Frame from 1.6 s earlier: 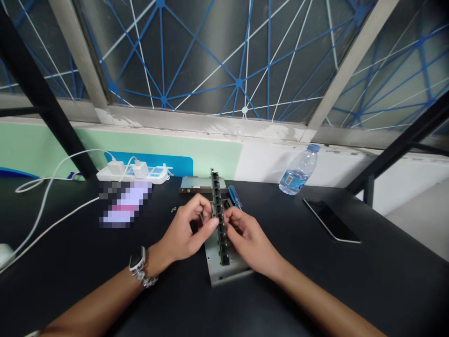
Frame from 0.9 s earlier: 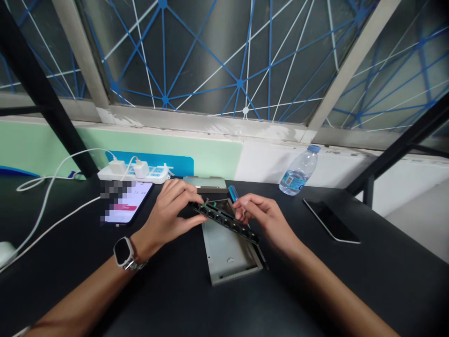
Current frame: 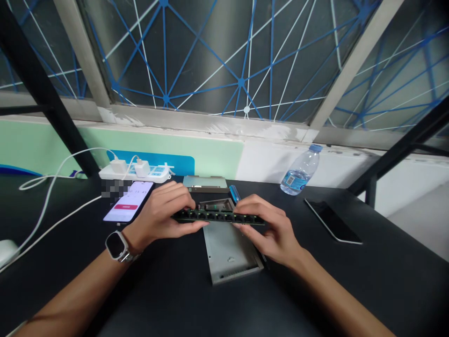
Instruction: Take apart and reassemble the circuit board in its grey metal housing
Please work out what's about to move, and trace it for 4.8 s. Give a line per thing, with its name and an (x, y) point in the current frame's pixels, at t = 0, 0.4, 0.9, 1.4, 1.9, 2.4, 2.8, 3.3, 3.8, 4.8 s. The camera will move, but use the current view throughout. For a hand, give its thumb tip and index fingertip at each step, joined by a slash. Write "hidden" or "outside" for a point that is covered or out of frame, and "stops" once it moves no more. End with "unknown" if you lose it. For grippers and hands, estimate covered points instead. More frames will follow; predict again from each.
green circuit board with black ports: (220, 216) (219, 215) (217, 215) (213, 219) (213, 217) (216, 222) (210, 217) (214, 222) (227, 211) (220, 215)
left hand: (203, 220)/(193, 212) (199, 218)/(193, 210) (198, 219)/(192, 214) (203, 225)/(198, 219) (201, 220)/(201, 213) (199, 215)/(203, 217) (202, 219)/(207, 200) (206, 221)/(205, 217) (206, 214)/(203, 215) (205, 217)/(208, 207)
right hand: (240, 226)/(236, 217) (241, 225)/(238, 214) (240, 220)/(237, 211) (232, 225)/(229, 210) (238, 223)/(232, 212) (236, 233)/(231, 209) (238, 225)/(229, 215) (240, 228)/(233, 216) (240, 225)/(240, 206) (240, 226)/(235, 214)

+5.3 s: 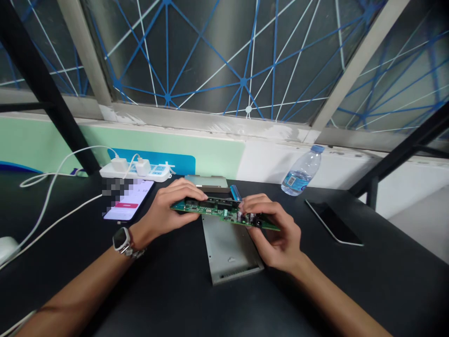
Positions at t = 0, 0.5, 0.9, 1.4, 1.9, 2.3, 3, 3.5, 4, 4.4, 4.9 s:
green circuit board with black ports: (224, 212) (217, 206) (216, 208) (223, 207) (215, 217) (217, 200) (219, 215) (220, 214) (220, 212) (222, 210) (218, 203)
left hand: (200, 209)/(205, 203) (200, 209)/(207, 204) (208, 212)/(215, 198) (208, 196)/(212, 194) (216, 200)/(226, 208) (203, 190)/(209, 188) (212, 201)/(219, 191) (215, 201)/(218, 189) (216, 201)/(218, 187) (219, 200)/(218, 186) (198, 201)/(205, 179)
right hand: (250, 227)/(249, 217) (243, 232)/(241, 204) (240, 219)/(232, 216) (239, 212)/(235, 203) (209, 277)/(219, 198) (232, 225)/(230, 188) (221, 245)/(219, 193) (222, 240)/(216, 194) (225, 237)/(217, 195) (224, 242)/(218, 196) (234, 214)/(224, 200)

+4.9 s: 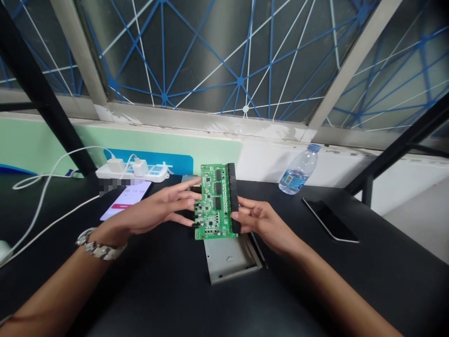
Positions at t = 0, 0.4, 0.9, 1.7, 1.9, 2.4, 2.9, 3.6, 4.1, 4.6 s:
green circuit board with black ports: (216, 202) (218, 213) (222, 221) (227, 221) (222, 220) (219, 216) (219, 212) (208, 213) (204, 221) (212, 223)
left hand: (195, 201)/(202, 179) (206, 218)/(213, 187) (226, 225)/(217, 182) (211, 202)/(216, 184) (203, 201)/(208, 178) (213, 199)/(214, 187) (207, 202)/(216, 187) (212, 208)/(213, 185) (207, 192)/(219, 185) (204, 194)/(218, 181)
right hand: (232, 214)/(222, 200) (224, 219)/(216, 204) (216, 224)/(206, 210) (231, 217)/(220, 212) (230, 213)/(224, 201) (221, 241)/(213, 196) (231, 222)/(219, 196) (222, 222)/(214, 202) (214, 228)/(209, 200) (216, 222)/(213, 198)

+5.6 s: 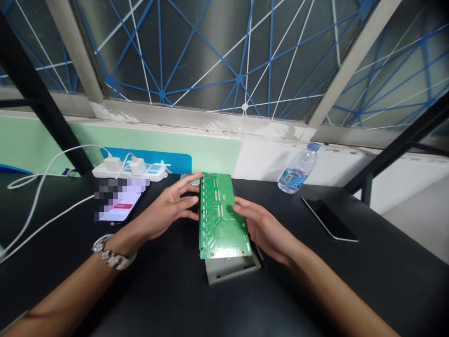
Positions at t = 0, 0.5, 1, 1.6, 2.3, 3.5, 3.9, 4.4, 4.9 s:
green circuit board with black ports: (221, 216) (220, 219) (214, 221) (212, 213) (214, 206) (232, 211) (226, 229) (213, 221) (220, 214)
left hand: (200, 197)/(204, 175) (207, 197)/(213, 184) (207, 198)/(225, 195) (207, 196)/(220, 191) (199, 196)/(206, 182) (221, 243)/(227, 203) (210, 230)/(207, 174) (202, 212)/(196, 166) (200, 206)/(204, 170)
right hand: (233, 207)/(220, 201) (222, 232)/(213, 196) (214, 240)/(213, 186) (217, 235)/(231, 181) (231, 211)/(235, 219) (236, 203)/(226, 194) (239, 212)/(225, 189) (228, 248)/(222, 196) (232, 219)/(236, 190)

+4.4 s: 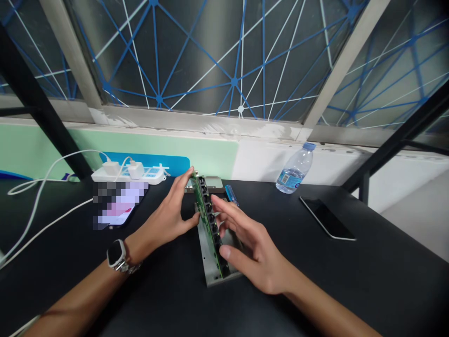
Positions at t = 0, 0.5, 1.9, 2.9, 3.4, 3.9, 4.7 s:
green circuit board with black ports: (209, 223) (216, 216) (205, 214) (206, 213) (199, 228) (208, 223) (215, 194)
left hand: (200, 214)/(192, 169) (197, 208)/(199, 173) (198, 192)/(221, 202) (190, 193)/(203, 200) (201, 203)/(213, 218) (203, 200)/(213, 212) (202, 204)/(195, 215)
right hand: (223, 248)/(217, 198) (227, 220)/(231, 191) (217, 244)/(210, 211) (219, 243)/(219, 196) (193, 319)/(201, 209) (212, 288)/(219, 195) (250, 210)/(237, 194)

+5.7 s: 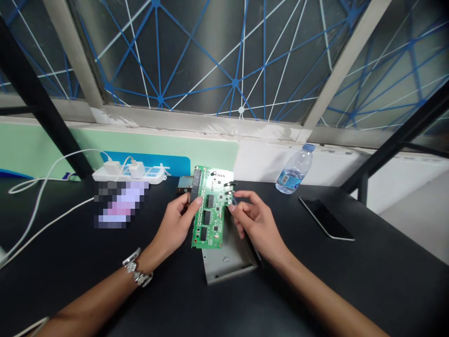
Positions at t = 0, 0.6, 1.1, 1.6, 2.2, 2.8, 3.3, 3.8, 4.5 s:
green circuit board with black ports: (212, 206) (215, 218) (217, 213) (210, 203) (214, 217) (208, 208) (202, 214) (214, 208) (224, 210)
left hand: (202, 199)/(203, 205) (212, 213)/(205, 225) (208, 202)/(209, 207) (202, 194)/(198, 200) (183, 180)/(198, 195) (200, 199)/(213, 196) (190, 198)/(215, 201) (194, 196)/(204, 186) (198, 194)/(203, 188)
right hand: (231, 205)/(236, 200) (218, 227)/(223, 229) (217, 221)/(218, 222) (227, 206)/(233, 223) (243, 194)/(227, 189) (215, 263)/(219, 191) (214, 248)/(218, 194) (223, 218)/(224, 187) (219, 220)/(215, 201)

